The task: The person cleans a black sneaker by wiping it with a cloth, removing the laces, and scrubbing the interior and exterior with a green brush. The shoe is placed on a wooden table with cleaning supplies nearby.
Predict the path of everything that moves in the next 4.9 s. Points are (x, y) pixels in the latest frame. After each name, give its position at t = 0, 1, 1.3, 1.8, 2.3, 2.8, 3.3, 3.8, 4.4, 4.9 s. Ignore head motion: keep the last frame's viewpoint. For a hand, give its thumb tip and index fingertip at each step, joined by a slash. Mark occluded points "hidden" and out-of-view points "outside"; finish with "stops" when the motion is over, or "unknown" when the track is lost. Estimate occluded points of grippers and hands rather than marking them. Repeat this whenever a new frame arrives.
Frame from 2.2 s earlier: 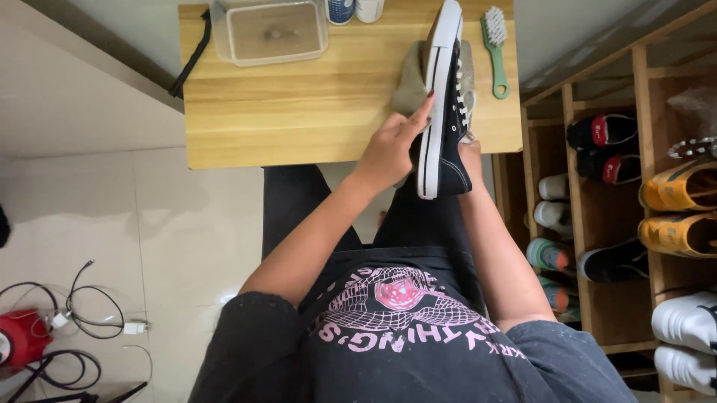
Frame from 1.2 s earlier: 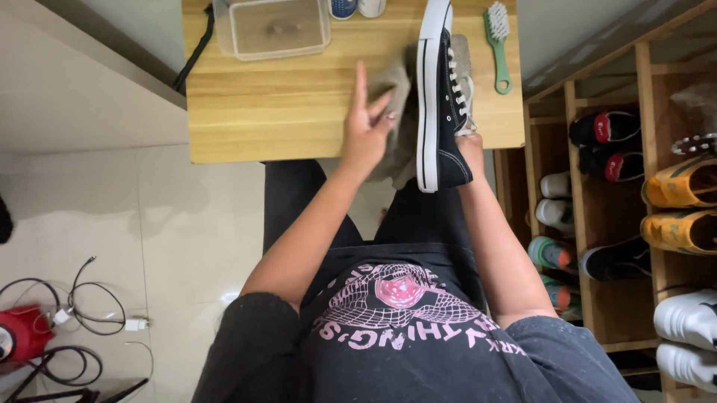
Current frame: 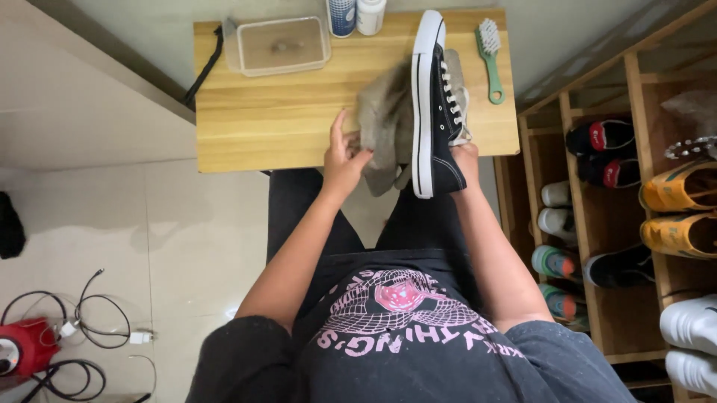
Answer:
black sneaker with white toe cap: (437, 107) (405, 100) stops
grey cloth: (389, 119) (360, 91) stops
left hand: (369, 151)/(343, 110) (400, 135)/(381, 93) (398, 142)/(386, 98) (391, 146)/(386, 99) (388, 139)/(385, 101) (387, 144)/(383, 101) (385, 138)/(382, 101) (398, 122)/(399, 106) (400, 109)/(402, 105) (406, 108)/(406, 94)
right hand: (445, 143)/(437, 141) (411, 95)/(419, 102) (426, 113)/(431, 131) (463, 116)/(466, 131) (491, 74)/(485, 82) (419, 115)/(422, 121) (502, 137)/(500, 146) (512, 192)/(509, 187) (429, 124)/(421, 101) (405, 118)/(410, 108)

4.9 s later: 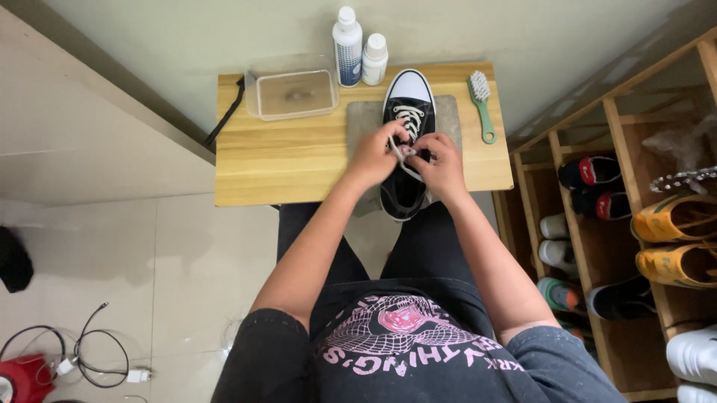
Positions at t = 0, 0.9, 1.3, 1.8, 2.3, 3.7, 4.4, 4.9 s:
black sneaker with white toe cap: (407, 140) (406, 141) (406, 141) (409, 137) (407, 141) (403, 157) stops
left hand: (408, 148)/(408, 136) (373, 142)/(376, 140) (290, 159)/(287, 165) (400, 159)/(401, 128) (375, 155)/(378, 132) (402, 142)/(398, 150) (386, 146)/(386, 136) (397, 144)/(399, 137)
right hand: (408, 157)/(412, 148) (417, 161)/(421, 128) (526, 147)/(536, 136) (416, 166)/(422, 138) (436, 157)/(443, 142) (417, 149)/(427, 158) (403, 143)/(403, 146) (415, 139)/(411, 137)

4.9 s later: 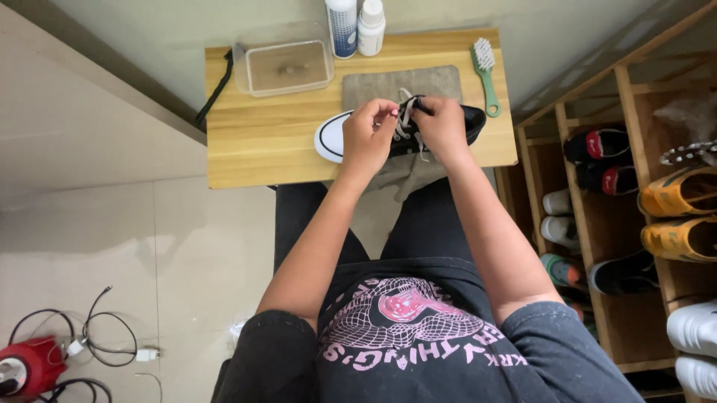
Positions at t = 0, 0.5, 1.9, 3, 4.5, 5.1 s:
green scrub brush: (485, 75) (485, 75) (485, 75) (485, 75) (486, 68) (465, 38)
left hand: (396, 118)/(398, 110) (419, 111)/(417, 92) (400, 141)/(402, 99) (406, 129)/(402, 106) (400, 142)/(395, 107) (391, 135)/(393, 104)
right hand: (415, 113)/(411, 111) (430, 100)/(421, 104) (404, 149)/(409, 95) (410, 132)/(401, 115) (483, 86)/(506, 72) (470, 54)/(475, 55)

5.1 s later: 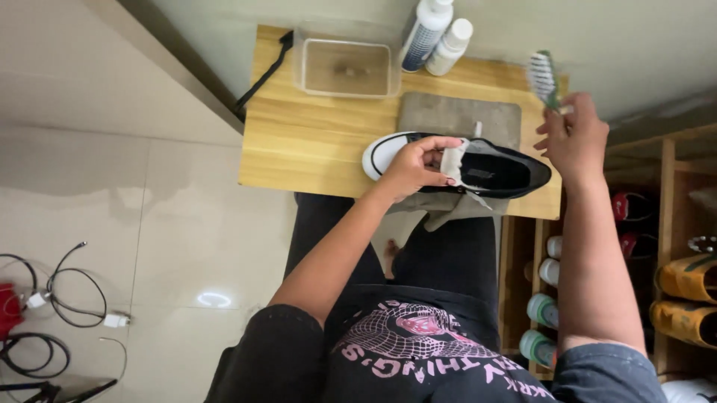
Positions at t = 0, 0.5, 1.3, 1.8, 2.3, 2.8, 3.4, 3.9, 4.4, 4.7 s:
green scrub brush: (549, 92) (355, 47) (349, 44) (387, 61) (397, 76) (509, 160) (482, 175) (476, 173) (475, 171) (492, 163)
left hand: (454, 179)/(461, 145) (447, 184)/(457, 147) (444, 183)/(443, 164) (448, 182)/(457, 148) (451, 183)/(459, 147) (449, 189)/(456, 144) (447, 193)/(446, 134) stops
right hand: (552, 111)/(556, 114) (383, 58)/(367, 45) (378, 60)/(357, 42) (412, 80)/(409, 75) (432, 88)/(421, 90) (514, 178)/(519, 163) (492, 189)/(493, 176) (487, 192)/(487, 184) (488, 192)/(486, 186) (499, 185)/(498, 175)

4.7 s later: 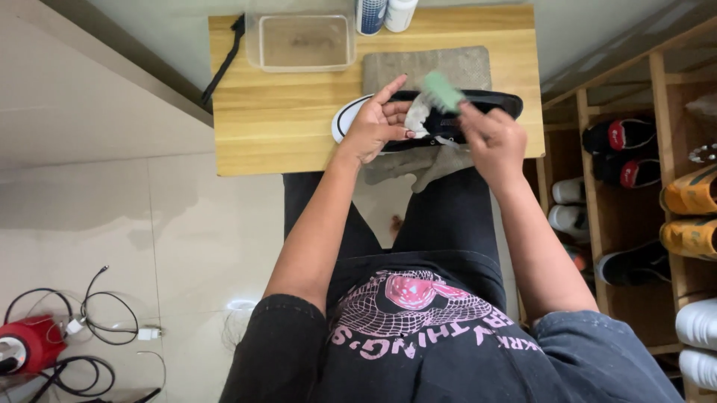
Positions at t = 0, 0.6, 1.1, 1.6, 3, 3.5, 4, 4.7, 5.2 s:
green scrub brush: (450, 97) (462, 91) (442, 112) (438, 121) (433, 111) (430, 120) (444, 115) (448, 105) (450, 104)
right hand: (465, 121)/(462, 110) (473, 115)/(474, 100) (461, 129)/(460, 133) (455, 140)/(453, 139) (449, 132)/(446, 121) (449, 140)/(444, 131) (462, 132)/(457, 123) (464, 130)/(458, 114) (463, 130)/(461, 117)

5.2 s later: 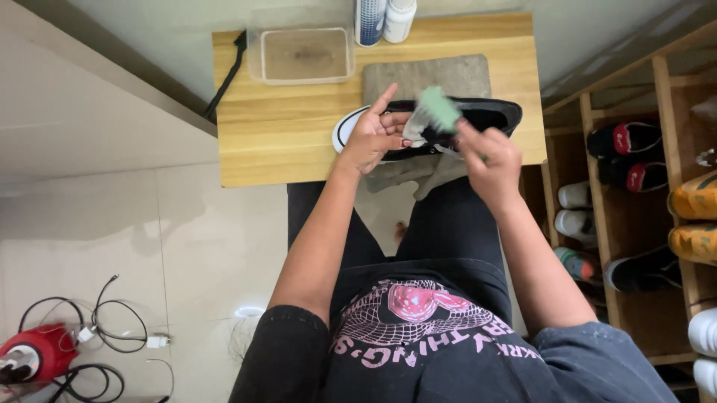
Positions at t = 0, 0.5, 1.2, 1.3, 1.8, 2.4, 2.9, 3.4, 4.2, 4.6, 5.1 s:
green scrub brush: (447, 115) (452, 112) (455, 112) (447, 121) (449, 118) (434, 138) (434, 155) (408, 184) (430, 150) (419, 165) (425, 182)
left hand: (408, 148)/(395, 87) (407, 147)/(393, 86) (407, 146)/(390, 83) (408, 147)/(389, 83) (407, 147)/(387, 81) (400, 130)/(392, 81) (410, 127)/(404, 87) (406, 127)/(396, 87) stops
right hand: (461, 141)/(458, 127) (465, 140)/(465, 122) (468, 137)/(467, 120) (457, 143)/(458, 130) (460, 140)/(461, 127) (449, 156)/(446, 144) (449, 165)/(443, 163) (428, 191)/(423, 187) (445, 171)/(444, 155) (436, 178)/(431, 168) (444, 188)/(440, 174)

